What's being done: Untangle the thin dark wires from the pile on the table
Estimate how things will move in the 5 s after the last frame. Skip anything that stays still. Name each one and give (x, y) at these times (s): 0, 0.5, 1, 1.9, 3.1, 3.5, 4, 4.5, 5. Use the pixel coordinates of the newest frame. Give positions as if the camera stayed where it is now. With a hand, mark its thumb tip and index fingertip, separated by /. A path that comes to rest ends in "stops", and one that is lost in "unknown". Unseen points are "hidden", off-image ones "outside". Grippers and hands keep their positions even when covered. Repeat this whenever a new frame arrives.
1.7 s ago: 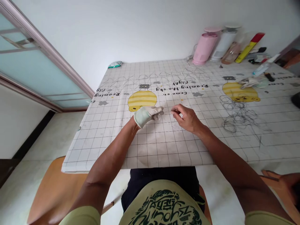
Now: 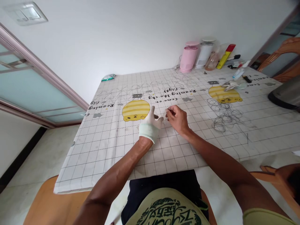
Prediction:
thin dark wire strand: (164, 113) (164, 113) (161, 115) (161, 114) (161, 115) (164, 114) (164, 113) (161, 119) (164, 114)
left hand: (162, 118)/(156, 108) (160, 117)/(161, 117) (159, 120)/(158, 117) (155, 116)/(155, 116) (154, 110)/(157, 113) (158, 116)/(160, 118) (157, 114)/(158, 113) unknown
right hand: (166, 110)/(168, 113) (166, 113)/(166, 110) (168, 116)/(163, 117) (168, 116)/(167, 116) (167, 117)/(166, 118) (169, 114)/(168, 114) (169, 115)/(168, 115) (163, 123)/(161, 123) (168, 115)/(167, 115)

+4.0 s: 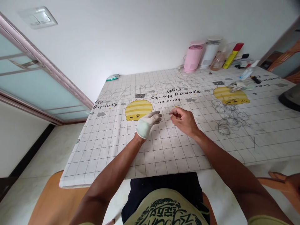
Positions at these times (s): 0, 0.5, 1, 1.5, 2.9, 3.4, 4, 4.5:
thin dark wire strand: (166, 114) (163, 119) (167, 114) (165, 115) stops
right hand: (171, 115)/(170, 116) (165, 123)/(163, 123) (171, 115)/(170, 115) stops

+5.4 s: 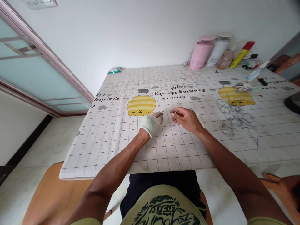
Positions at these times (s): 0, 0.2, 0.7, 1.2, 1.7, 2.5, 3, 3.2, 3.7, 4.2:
left hand: (161, 116)/(165, 116) (163, 118)/(167, 120) (164, 120)/(169, 122) (165, 120)/(169, 122) (161, 118)/(165, 121) (157, 110)/(160, 115) (159, 112)/(161, 110) (162, 114)/(162, 120) (160, 117)/(163, 115) (160, 117)/(164, 121)
right hand: (172, 114)/(171, 114) (172, 114)/(170, 115) (174, 112)/(171, 114) (173, 113)/(173, 114) (176, 108)/(173, 112) (174, 115)/(175, 118) (177, 111)/(178, 114) (176, 113)/(176, 115) (173, 115)/(173, 117) (173, 115)/(173, 118)

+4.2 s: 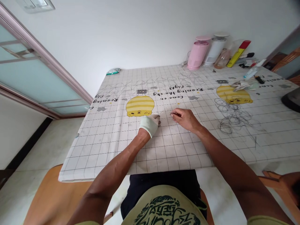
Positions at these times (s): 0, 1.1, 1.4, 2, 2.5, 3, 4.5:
thin dark wire strand: (166, 114) (165, 113) (165, 111) (167, 112) (166, 113) (173, 111) (207, 83)
left hand: (159, 118)/(162, 121) (161, 114)/(160, 120) (154, 108)/(158, 115) (160, 117)/(164, 117) (160, 117)/(163, 121) (157, 114)/(160, 120) (159, 116)/(160, 116)
right hand: (171, 115)/(171, 118) (170, 116)/(170, 119) (173, 114)/(173, 116) (173, 113)/(171, 114) (173, 114)/(171, 116) (176, 112)/(174, 114) (206, 85)/(207, 85)

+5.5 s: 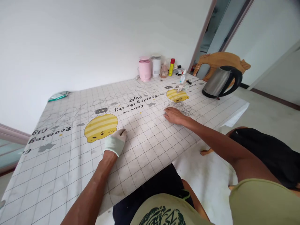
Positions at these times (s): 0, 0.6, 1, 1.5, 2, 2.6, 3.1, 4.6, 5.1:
thin dark wire strand: (165, 112) (169, 110) (163, 121) (159, 123) (161, 120) (160, 119) (159, 119) (126, 128) (129, 117)
left hand: (125, 131)/(127, 131) (126, 132)/(127, 131) (126, 132)/(127, 131) (126, 132)/(127, 131) (126, 132)/(128, 131) (126, 132)/(127, 131) (127, 133)/(128, 131) (126, 130)/(127, 132) (125, 126)/(127, 123)
right hand: (164, 115)/(164, 113) (170, 112)/(167, 111) (164, 125)/(161, 125) (166, 124)/(162, 125) (176, 103)/(177, 102) (175, 95)/(177, 94) (166, 97)/(160, 100) (127, 129)/(121, 128) (131, 117)/(132, 123)

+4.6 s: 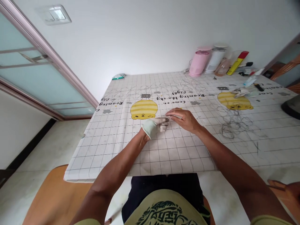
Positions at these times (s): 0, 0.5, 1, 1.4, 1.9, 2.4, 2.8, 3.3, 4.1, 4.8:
thin dark wire strand: (169, 117) (173, 108) (170, 108) (168, 114) (167, 115) (164, 115) (165, 116) (172, 113) (176, 112) (179, 110)
left hand: (168, 119)/(167, 122) (168, 115)/(168, 113) (165, 117)/(167, 117) (164, 119)/(168, 118) (164, 118)/(167, 119) (163, 116)/(164, 118) (162, 114)/(164, 116) (164, 119)/(164, 121) (169, 116)/(167, 122) (169, 118)/(165, 123)
right hand: (170, 118)/(165, 116) (176, 109)/(174, 115) (172, 109)/(169, 107) (172, 109)/(169, 111) (173, 111)/(169, 112) (170, 115)/(165, 114) (168, 116)/(166, 116) (171, 112)/(171, 115) (175, 110)/(175, 113) (179, 107)/(179, 109)

